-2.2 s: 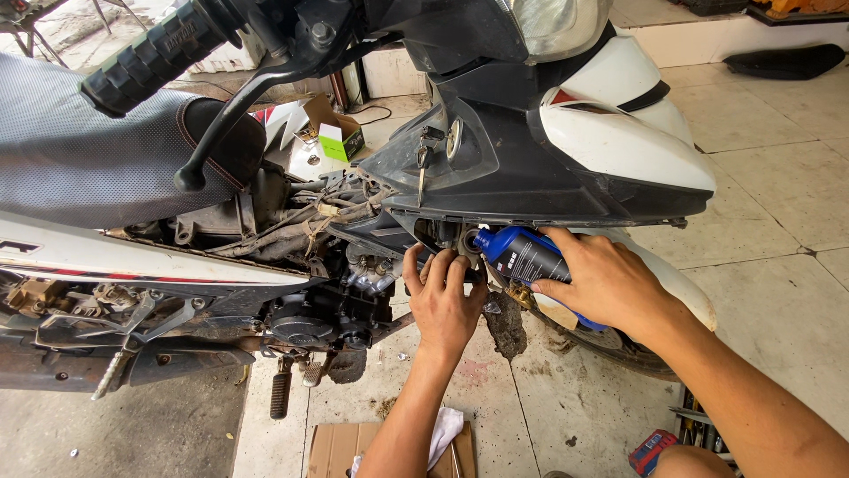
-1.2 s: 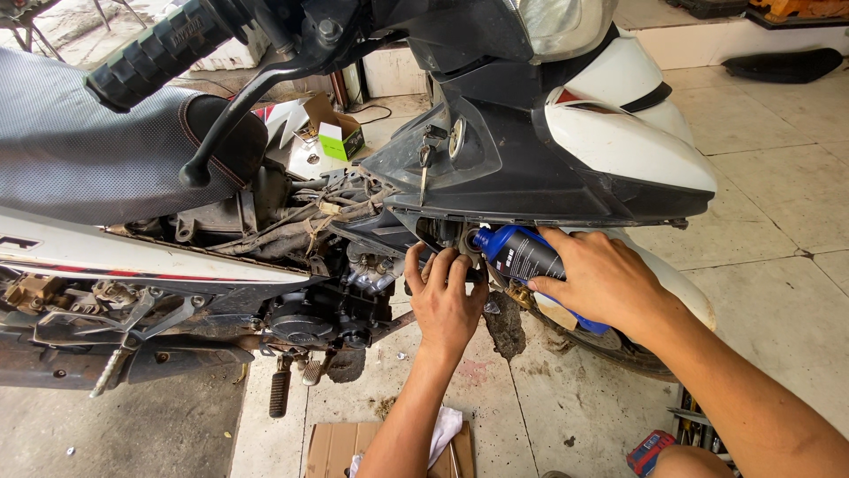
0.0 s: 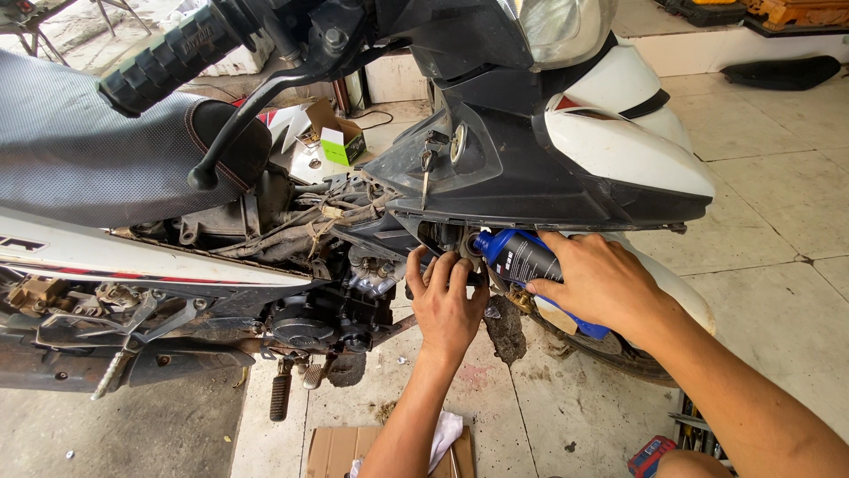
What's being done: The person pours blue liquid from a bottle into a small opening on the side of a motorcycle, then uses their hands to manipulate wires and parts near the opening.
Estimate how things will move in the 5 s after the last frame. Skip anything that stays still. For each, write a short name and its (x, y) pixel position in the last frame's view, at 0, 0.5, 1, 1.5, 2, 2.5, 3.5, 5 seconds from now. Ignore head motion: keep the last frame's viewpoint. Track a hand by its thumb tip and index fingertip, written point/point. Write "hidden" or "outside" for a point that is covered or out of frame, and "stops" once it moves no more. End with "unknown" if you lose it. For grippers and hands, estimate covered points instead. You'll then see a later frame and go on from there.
blue plastic coolant bottle: (532, 267) (534, 277) (544, 280) (542, 273) (539, 269) (540, 265) (535, 263) (530, 262)
right hand: (531, 284)/(541, 238) (532, 297)/(547, 249) (546, 304)/(564, 253) (547, 293)/(558, 240) (546, 292)/(548, 239) (542, 285)/(545, 237) (534, 283)/(542, 238) (532, 282)/(542, 238)

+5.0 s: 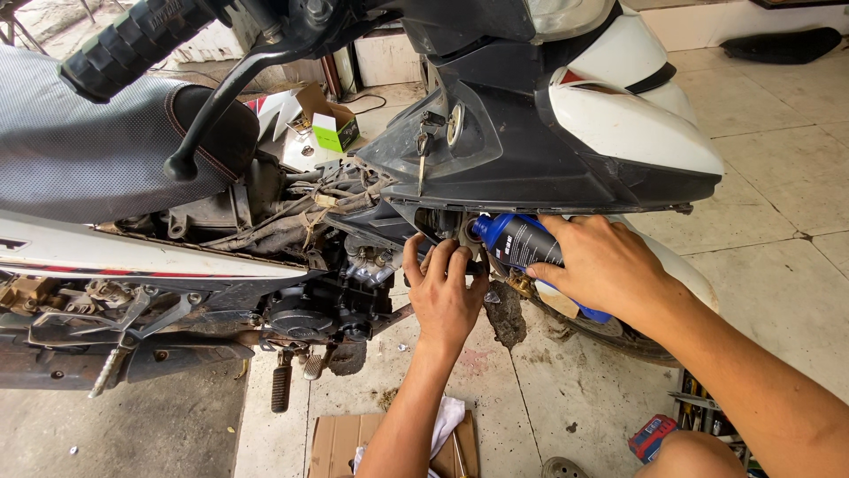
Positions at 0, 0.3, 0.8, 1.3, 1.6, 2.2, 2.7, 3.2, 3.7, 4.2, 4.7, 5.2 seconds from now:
blue plastic coolant bottle: (531, 248) (529, 248) (527, 249) (541, 267) (555, 277) (563, 291) (564, 293) (564, 293) (561, 296) (557, 296) stops
left hand: (472, 264)/(468, 255) (472, 265)/(468, 254) (472, 266)/(467, 254) (471, 266)/(469, 255) (478, 261)/(468, 250) (482, 254)/(471, 246) (483, 250)/(473, 247) (488, 250)/(473, 245) (483, 255)/(471, 248) (481, 264)/(469, 249) stops
right hand: (533, 269)/(542, 223) (531, 269)/(541, 222) (527, 270)/(540, 223) (538, 292)/(557, 241) (557, 306)/(576, 262) (567, 317)/(585, 277) (567, 318)/(585, 276) (567, 317)/(583, 275) (564, 320)/(581, 278) (560, 322)/(578, 280) (558, 322)/(577, 280) (555, 334)/(581, 287)

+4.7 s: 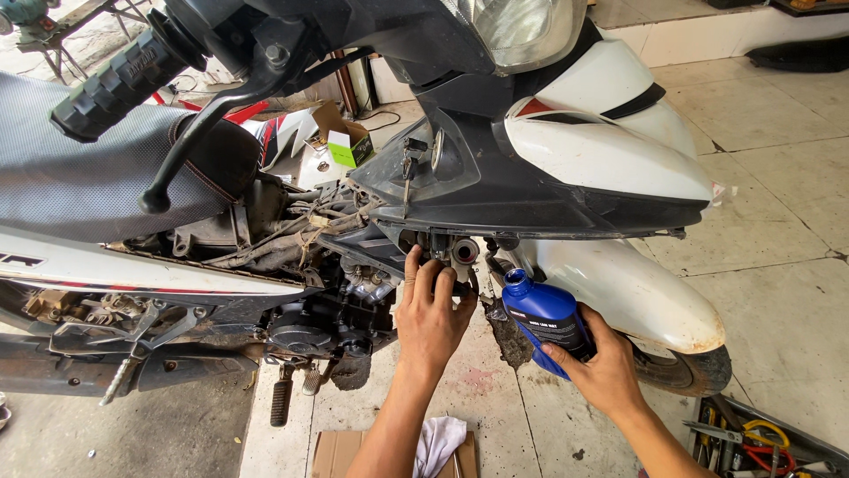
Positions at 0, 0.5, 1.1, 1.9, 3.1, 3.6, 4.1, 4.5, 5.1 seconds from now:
blue plastic coolant bottle: (547, 320) (549, 325) (536, 304) (518, 269) (509, 268) (505, 267) (502, 266) (500, 265) (529, 314)
right hand: (546, 347)/(569, 304) (546, 360)/(575, 311) (535, 334)/(552, 285) (525, 288)/(529, 240) (520, 286)/(526, 247) (519, 286)/(525, 247) (512, 284)/(520, 246) (512, 285)/(520, 246) (532, 335)/(565, 289)

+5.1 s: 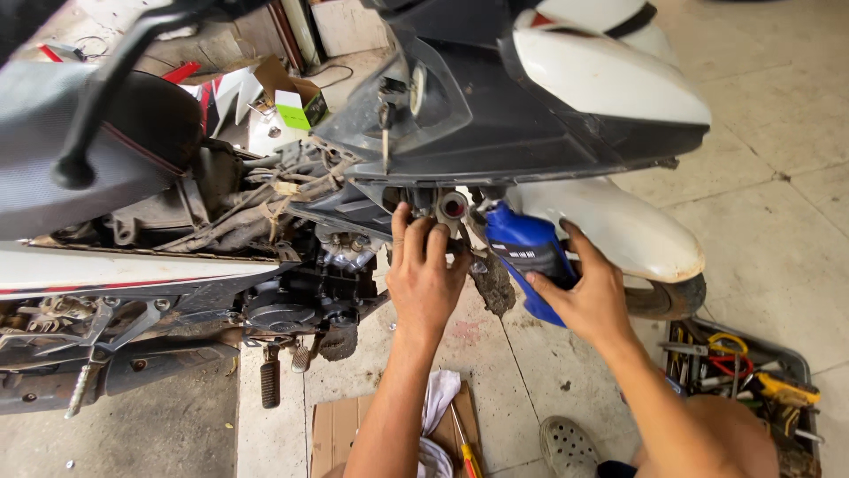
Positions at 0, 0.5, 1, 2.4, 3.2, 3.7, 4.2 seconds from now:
blue plastic coolant bottle: (529, 258) (527, 362) (533, 373) stops
white stained rag: (435, 422) (435, 422) (435, 422) (257, 464) (315, 450) stops
radiator cap with red label: hidden hidden hidden (372, 448) (545, 198) (479, 190) (477, 193)
left hand: (455, 242)/(446, 231) (462, 225)/(452, 218) (456, 238)/(438, 214) outside/(237, 457) (485, 250)/(483, 218) (474, 257)/(476, 229) (476, 258)/(479, 226)
right hand: (534, 278)/(564, 227) (525, 377)/(540, 357) (492, 419)/(499, 416) (362, 456)/(368, 434) (535, 227)/(551, 211) (480, 213)/(488, 197) (473, 221)/(480, 187)

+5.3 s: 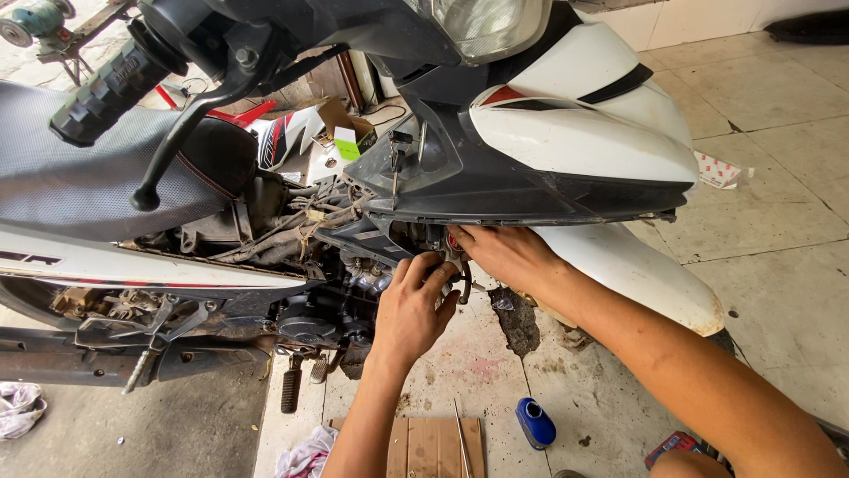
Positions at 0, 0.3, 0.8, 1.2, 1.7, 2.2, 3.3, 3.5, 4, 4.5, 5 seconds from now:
right hand: (476, 242)/(452, 224) (473, 239)/(458, 222) (471, 242)/(452, 231) (484, 244)/(450, 228) (467, 253)/(453, 232) (475, 250)/(454, 236) (455, 255)/(437, 246) (465, 255)/(436, 253) (469, 241)/(438, 244) (466, 236)/(432, 245) (463, 248)/(432, 243)

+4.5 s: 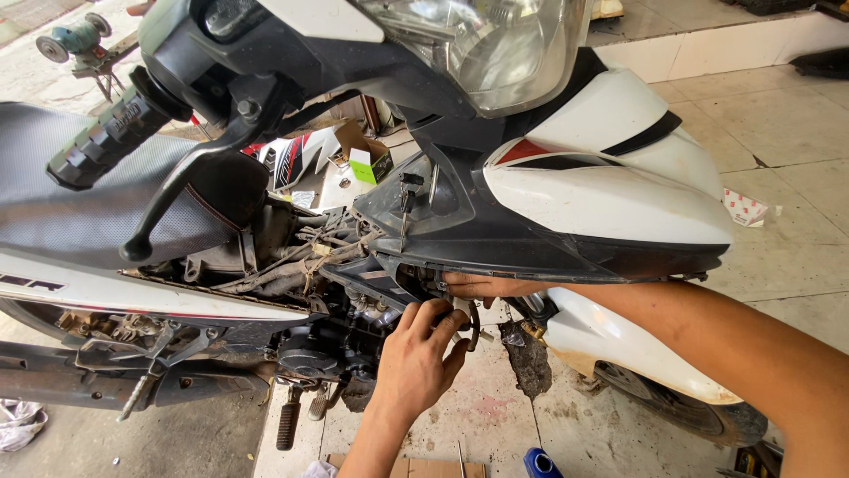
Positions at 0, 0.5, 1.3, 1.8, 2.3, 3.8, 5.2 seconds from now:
left hand: (468, 338)/(465, 315) (468, 338)/(465, 315) (469, 336)/(466, 313) (470, 337)/(467, 313) (470, 338)/(468, 312) (432, 356)/(442, 344) (354, 334)/(351, 323)
right hand: (478, 278)/(443, 288) (475, 291)/(442, 284) (464, 293)/(441, 280) (452, 289)/(450, 277) (464, 293)/(465, 288) (497, 313)/(486, 295) (520, 394)/(519, 369)

